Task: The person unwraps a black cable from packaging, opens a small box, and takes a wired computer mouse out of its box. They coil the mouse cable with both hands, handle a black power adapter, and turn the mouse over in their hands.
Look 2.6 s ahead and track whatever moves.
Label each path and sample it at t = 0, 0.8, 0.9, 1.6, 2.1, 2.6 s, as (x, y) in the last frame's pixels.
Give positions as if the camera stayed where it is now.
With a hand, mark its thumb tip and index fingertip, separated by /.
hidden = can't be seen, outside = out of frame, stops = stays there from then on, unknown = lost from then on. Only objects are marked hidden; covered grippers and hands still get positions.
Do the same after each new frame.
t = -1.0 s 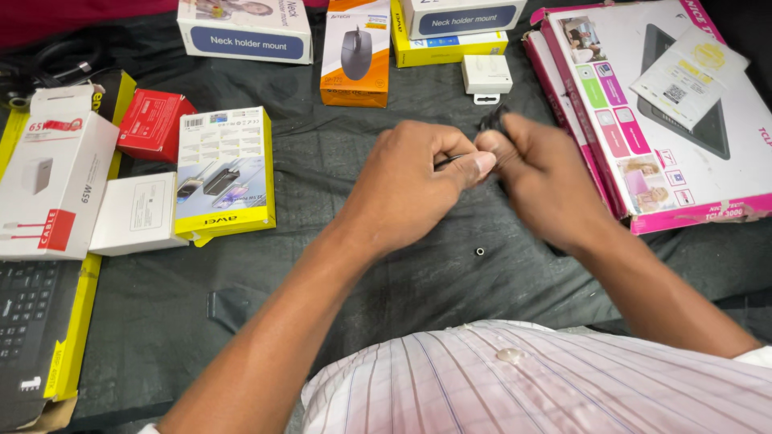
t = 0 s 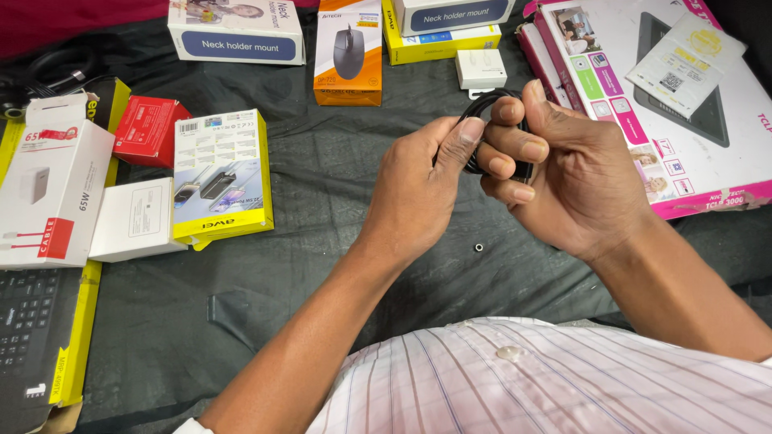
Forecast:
black wired computer mouse with cable: (485, 139) (455, 206) (452, 243) (464, 234) (408, 202) (414, 161)
left hand: (476, 120)/(484, 141) (458, 139)/(471, 172) (464, 151)/(477, 182) (451, 146)/(491, 167) (386, 141)/(447, 199) (350, 156)/(424, 188)
right hand: (542, 84)/(520, 122) (555, 52)/(523, 92) (545, 61)/(511, 102) (464, 131)/(458, 152) (451, 164)/(458, 200) (467, 146)/(462, 177)

